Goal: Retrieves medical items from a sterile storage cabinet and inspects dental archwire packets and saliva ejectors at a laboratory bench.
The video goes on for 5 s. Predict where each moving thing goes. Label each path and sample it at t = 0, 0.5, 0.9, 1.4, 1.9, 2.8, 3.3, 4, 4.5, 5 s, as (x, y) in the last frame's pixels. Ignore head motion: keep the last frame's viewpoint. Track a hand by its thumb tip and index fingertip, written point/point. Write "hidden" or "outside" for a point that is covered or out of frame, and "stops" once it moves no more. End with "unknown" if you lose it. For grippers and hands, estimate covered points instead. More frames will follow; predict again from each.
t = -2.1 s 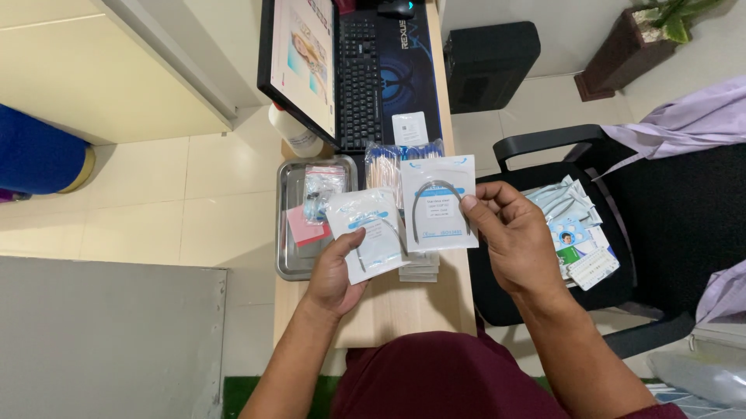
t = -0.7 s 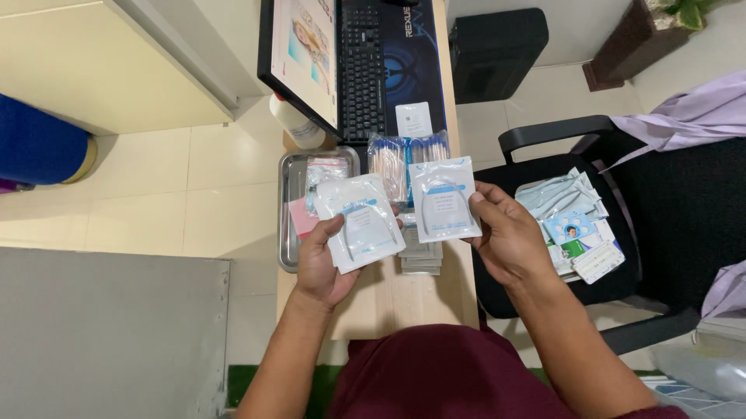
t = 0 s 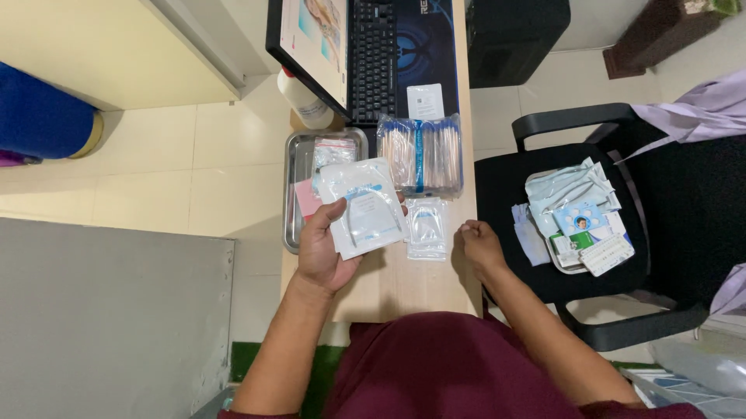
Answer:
blue-label archwire packet: (368, 211) (412, 221) (441, 205) (453, 200) (458, 194) hidden hidden hidden hidden hidden
white archwire packet with teal label: hidden hidden (378, 218) (383, 218) (381, 212) (402, 212) (419, 216) (442, 208) (429, 214) (443, 206)
left hand: (341, 200)/(379, 180) (384, 207)/(416, 195) (370, 209)/(396, 190) (367, 209)/(392, 190) (360, 207)/(392, 185) (383, 209)/(400, 192) (386, 207)/(416, 195) (374, 209)/(403, 198) (383, 208)/(414, 198) (375, 205)/(401, 195)
right hand: (464, 226)/(464, 223) (428, 213)/(439, 206) (463, 197)/(461, 199) (474, 196)/(470, 196) (481, 188)/(475, 187) (443, 201)/(434, 209) (451, 220)/(448, 213) (474, 208)/(469, 200) (461, 212)/(456, 205) (477, 204)/(476, 200)

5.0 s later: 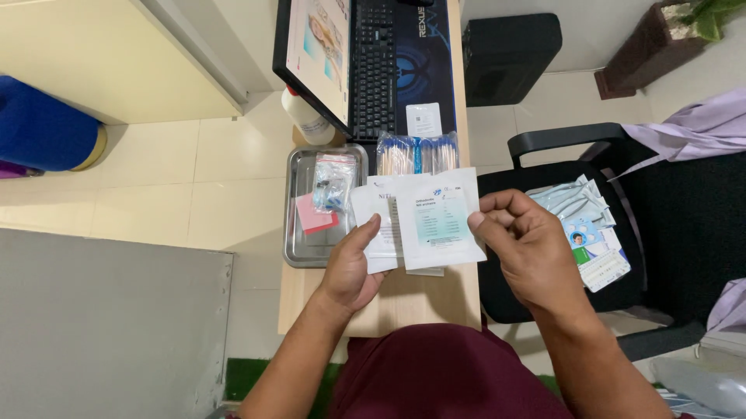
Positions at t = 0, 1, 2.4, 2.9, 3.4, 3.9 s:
white archwire packet with teal label: (441, 219) (444, 214) (507, 226) (508, 223) (446, 215) (426, 251)
left hand: (375, 217)/(400, 208) (362, 216)/(385, 203) (361, 221)/(385, 211) (359, 221)/(383, 208) (342, 224)/(362, 209) (356, 229)/(378, 217)
right hand: (474, 216)/(473, 213) (481, 214)/(480, 209) (499, 203)/(462, 224) (499, 204)/(462, 224) (467, 205)/(457, 209) (444, 242)/(453, 248)

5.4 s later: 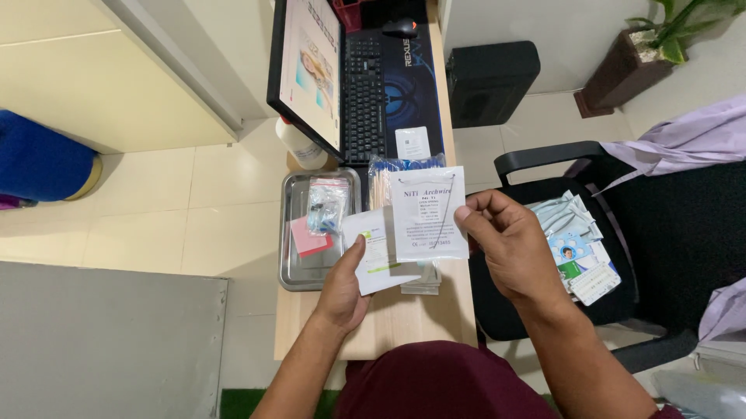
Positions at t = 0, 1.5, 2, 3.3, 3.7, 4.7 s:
white NiTi archwire packet with black text: hidden (416, 252) (406, 285) (406, 285) (406, 285) hidden
white archwire packet with lime-green label: (379, 250) (374, 239) (382, 239) (404, 235) (403, 233) (406, 263)
left hand: (360, 238)/(384, 229) (343, 231)/(382, 232) (351, 231)/(387, 239) (380, 245)/(388, 238) (380, 246)/(387, 238) (369, 263)/(384, 261)
right hand: (462, 209)/(457, 214) (450, 248)/(451, 251) (440, 252)/(449, 250) (432, 237)/(431, 241) (432, 237)/(430, 237) (432, 261)/(423, 246)

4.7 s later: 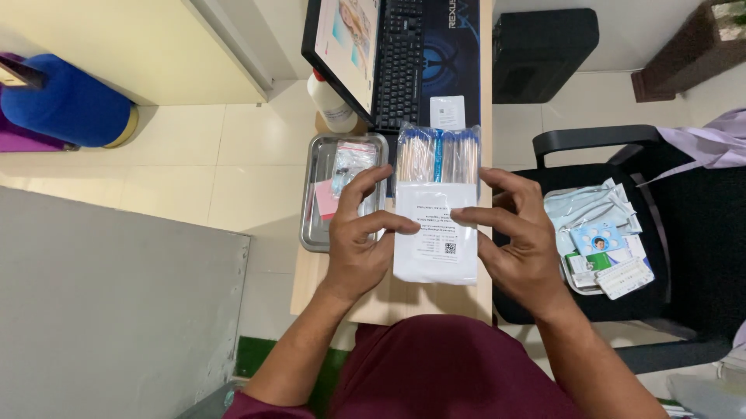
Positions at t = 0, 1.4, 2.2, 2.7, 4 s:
white archwire packet with lime-green label: (436, 233) (446, 214) (451, 218) (438, 224) (439, 108)
left hand: (396, 229)/(413, 229) (429, 220)/(399, 163) (438, 230)/(414, 181) (429, 234)/(403, 201) (426, 263)/(412, 239)
right hand: (464, 233)/(457, 216) (481, 210)/(477, 212) (476, 214)/(470, 224) (456, 235)/(453, 233) (445, 257)/(464, 250)

